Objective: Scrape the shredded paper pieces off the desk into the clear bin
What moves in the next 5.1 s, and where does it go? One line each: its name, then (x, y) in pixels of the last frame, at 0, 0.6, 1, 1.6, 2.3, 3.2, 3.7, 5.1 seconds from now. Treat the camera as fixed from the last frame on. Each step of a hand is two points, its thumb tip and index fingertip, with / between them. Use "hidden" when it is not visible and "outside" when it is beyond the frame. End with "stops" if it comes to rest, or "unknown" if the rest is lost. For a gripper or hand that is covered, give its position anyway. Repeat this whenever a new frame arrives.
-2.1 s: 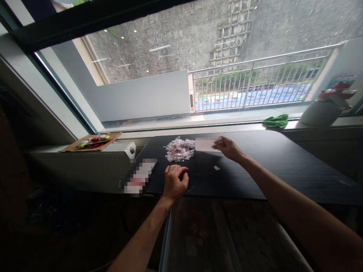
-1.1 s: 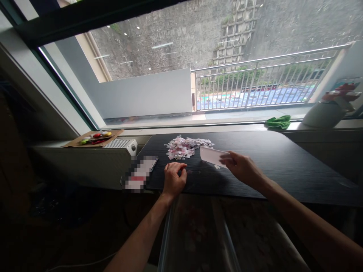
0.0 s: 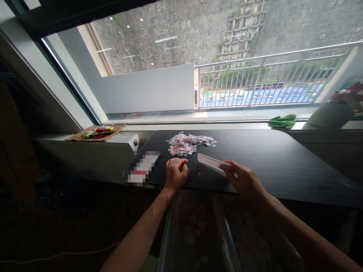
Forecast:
white plastic scraper: (213, 163) (253, 166) (256, 166) (248, 172) (261, 179) (222, 159) (207, 160) (214, 176)
left hand: (184, 165)/(189, 163) (185, 165)/(189, 163) (186, 165)/(189, 163) (187, 166)/(190, 163) (228, 196)/(233, 189) (179, 169)/(183, 167) (179, 173)/(183, 174) (187, 187)/(192, 186)
right hand: (224, 172)/(218, 170) (265, 168)/(262, 166) (267, 165)/(266, 165) (254, 172)/(252, 168) (269, 180)/(265, 175) (227, 161)/(229, 159) (213, 163)/(214, 159) (220, 177)/(220, 172)

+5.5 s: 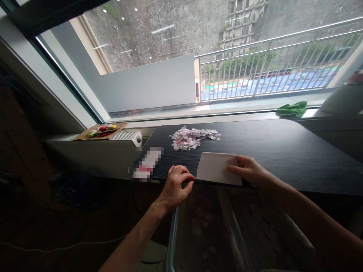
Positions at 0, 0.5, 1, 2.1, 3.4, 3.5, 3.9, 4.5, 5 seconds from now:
white plastic scraper: (218, 168) (220, 169) (218, 168) (226, 164) (226, 164) (226, 163) (229, 143) (216, 137) (221, 138)
left hand: (191, 181)/(195, 181) (192, 181)/(196, 179) (193, 182)/(196, 180) (196, 182)/(198, 181) (194, 195)/(203, 197) (196, 196)/(202, 199) (186, 163)/(191, 159) stops
right hand: (225, 169)/(226, 166) (228, 170)/(228, 166) (224, 168)/(225, 164) (232, 164)/(233, 160) (232, 164)/(230, 160) (232, 164)/(230, 159) (236, 147)/(237, 144) (224, 138)/(222, 136) (229, 139)/(228, 137)

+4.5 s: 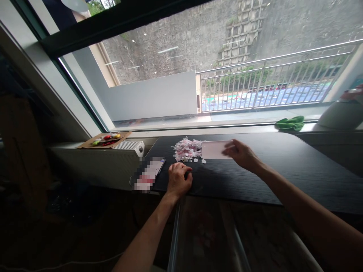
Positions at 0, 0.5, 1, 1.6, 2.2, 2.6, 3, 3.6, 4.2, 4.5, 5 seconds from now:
white plastic scraper: (217, 150) (221, 151) (223, 154) (237, 154) (234, 159) (235, 154) (245, 155) (256, 167) (256, 179) (265, 180) (235, 166)
right hand: (225, 151)/(223, 149) (229, 152)/(229, 150) (231, 154)/(234, 153) (246, 153)/(244, 150) (244, 157)/(243, 153) (243, 153)/(243, 151) (254, 156)/(253, 152) (262, 168)/(260, 164) (262, 179)/(257, 176) (272, 177)/(267, 172) (241, 166)/(241, 161)

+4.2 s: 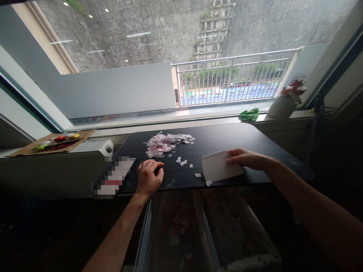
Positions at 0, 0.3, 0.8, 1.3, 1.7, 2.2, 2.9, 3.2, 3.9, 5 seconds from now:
white plastic scraper: (221, 165) (227, 165) (204, 156) (212, 163) (218, 166) (227, 164) (198, 148) (208, 156) (209, 159) (226, 164)
left hand: (160, 169)/(163, 166) (161, 169)/(163, 166) (161, 169)/(163, 166) (168, 173)/(171, 171) (194, 187)/(197, 186) (203, 192)/(209, 190) (167, 169)/(171, 167) stops
right hand: (225, 164)/(223, 162) (232, 162)/(229, 158) (209, 155)/(209, 151) (216, 162)/(215, 159) (223, 164)/(221, 163) (232, 162)/(230, 160) (203, 148)/(204, 144) (212, 155)/(213, 151) (214, 156)/(212, 152) (231, 162)/(229, 159)

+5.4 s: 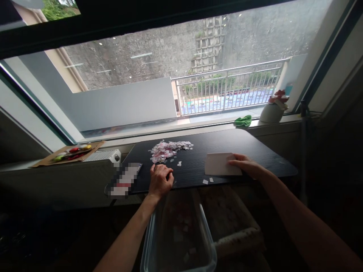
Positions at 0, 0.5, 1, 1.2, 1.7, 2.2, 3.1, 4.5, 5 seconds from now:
white plastic scraper: (222, 164) (223, 167) (223, 164) (225, 167) (221, 166) (224, 168) (211, 159) (227, 170) (211, 155)
left hand: (171, 173)/(174, 173) (172, 173)/(174, 174) (171, 173)/(174, 174) (171, 173)/(174, 174) (171, 173)/(174, 174) (171, 173)/(173, 173) (171, 173)/(174, 171) (206, 187)/(209, 188) (171, 173)/(175, 172)
right hand: (226, 163)/(225, 161) (227, 165)/(224, 163) (227, 163)/(226, 161) (230, 166)/(229, 164) (225, 166)/(224, 163) (228, 166)/(225, 162) (214, 159)/(214, 155) (232, 169)/(229, 165) (215, 155)/(215, 152)

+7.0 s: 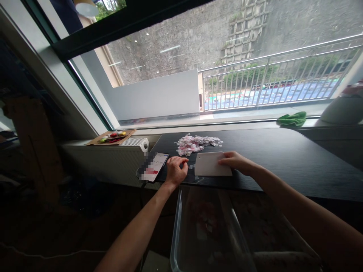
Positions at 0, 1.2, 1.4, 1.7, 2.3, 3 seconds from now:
white plastic scraper: (212, 164) (214, 156) (214, 158) (212, 160) (206, 160) (217, 167)
left hand: (184, 163)/(188, 162) (190, 186)/(192, 185) (188, 184)/(190, 181) (184, 181)/(186, 177) (185, 185)/(186, 174) (188, 184)/(191, 179)
right hand: (218, 164)/(216, 162) (221, 158)/(219, 154) (219, 158)/(217, 154) (217, 161)/(215, 158) (211, 161)/(210, 159) (222, 168)/(220, 164)

